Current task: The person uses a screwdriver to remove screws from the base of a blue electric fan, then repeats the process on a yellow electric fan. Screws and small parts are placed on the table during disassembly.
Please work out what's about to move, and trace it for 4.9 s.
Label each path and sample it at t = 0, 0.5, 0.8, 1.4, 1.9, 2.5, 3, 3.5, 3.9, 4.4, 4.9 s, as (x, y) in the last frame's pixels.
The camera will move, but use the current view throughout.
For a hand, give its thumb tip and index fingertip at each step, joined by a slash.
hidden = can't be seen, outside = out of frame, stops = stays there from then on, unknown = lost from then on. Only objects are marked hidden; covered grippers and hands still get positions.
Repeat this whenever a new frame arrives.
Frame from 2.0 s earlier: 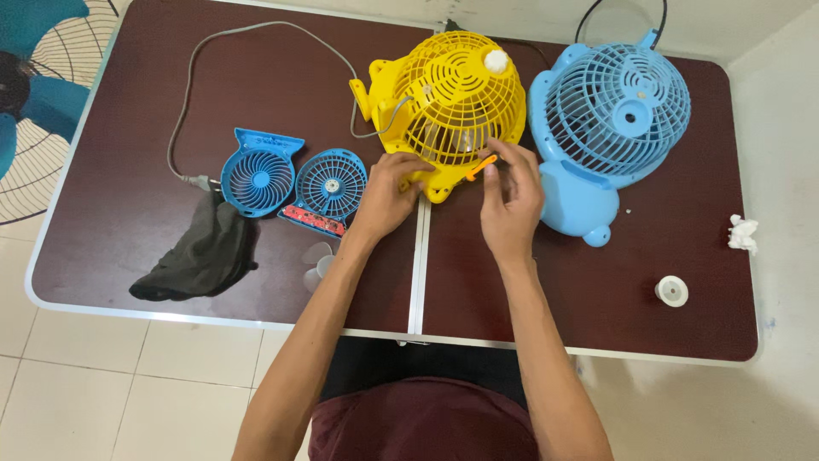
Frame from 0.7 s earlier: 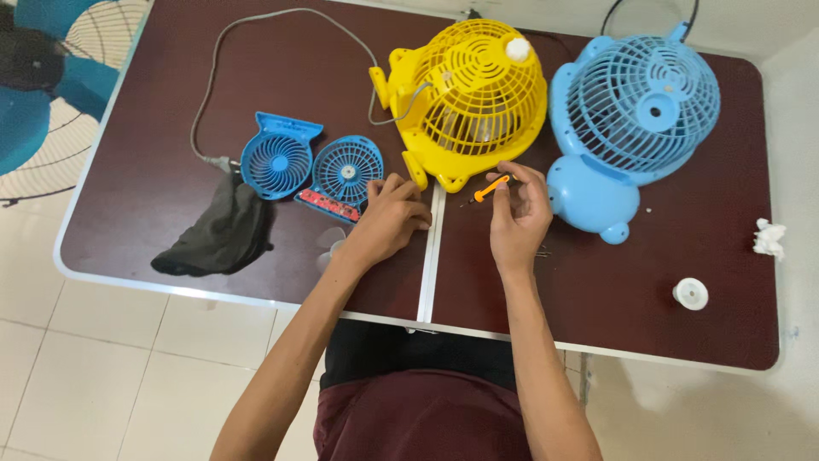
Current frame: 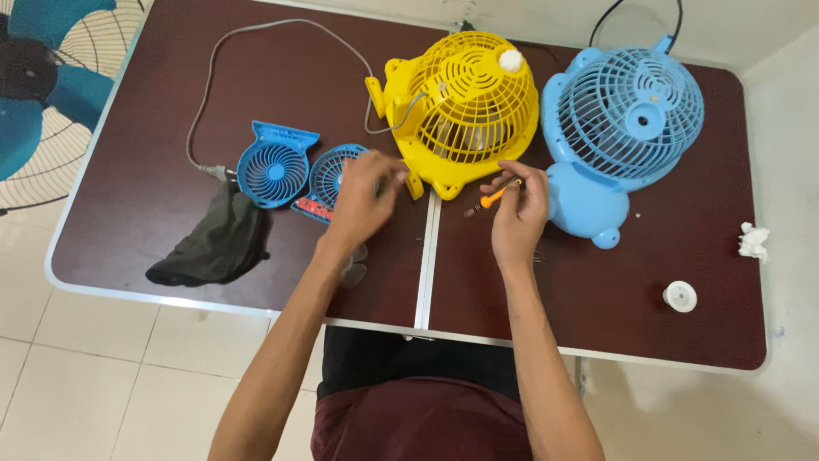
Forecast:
yellow electric fan: (463, 109) (472, 100) (476, 90) (464, 95) (455, 79) (460, 78) (459, 85) (459, 83) (455, 99) (455, 95) (451, 90)
small orange screwdriver: (498, 195) hidden hidden hidden hidden hidden hidden hidden hidden hidden (505, 158)
left hand: (403, 178)/(405, 171) (413, 73)/(414, 51) (429, 61)/(426, 44) (439, 94)/(418, 48) (428, 120)/(390, 47) (430, 136)/(393, 59) (430, 134)/(393, 64) (432, 129)/(393, 64) (435, 122)/(399, 70) (429, 108)/(410, 68) (457, 185)/(462, 172)
right hand: (513, 180)/(501, 164) (456, 155)/(529, 110) (451, 152)/(532, 97) (458, 153)/(521, 98) (463, 159)/(517, 100) (475, 153)/(525, 97) (481, 153)/(520, 93) (477, 149)/(518, 89) (479, 151)/(510, 92) (501, 136)/(525, 90) (487, 154)/(501, 128)

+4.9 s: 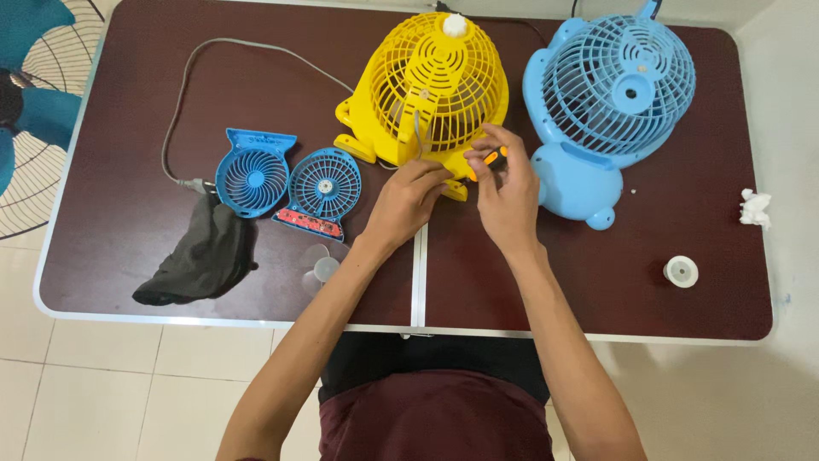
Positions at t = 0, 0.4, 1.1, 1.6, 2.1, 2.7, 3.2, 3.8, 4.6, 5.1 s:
small orange screwdriver: (490, 159) (460, 163) (467, 167) (462, 167) (465, 162) (461, 161) (460, 165) (467, 165) stops
right hand: (471, 157)/(484, 127) (450, 172)/(455, 141) (446, 177)/(452, 151) (456, 170)/(447, 150) (463, 169)/(451, 152) (458, 159)/(448, 147) (444, 172)/(445, 152) (454, 167)/(451, 149) (455, 171)/(454, 155) (465, 161)/(459, 145)

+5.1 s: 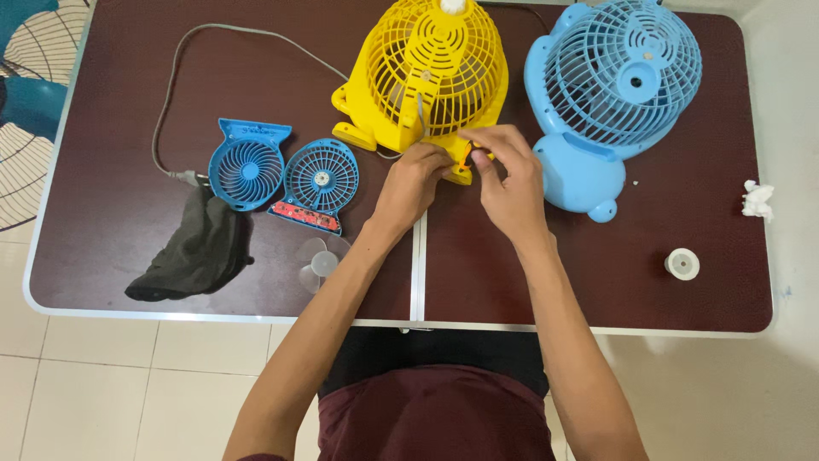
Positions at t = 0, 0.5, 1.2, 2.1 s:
right hand: (470, 151)/(464, 135) (455, 164)/(464, 142) (458, 164)/(466, 153) (478, 146)/(476, 129)

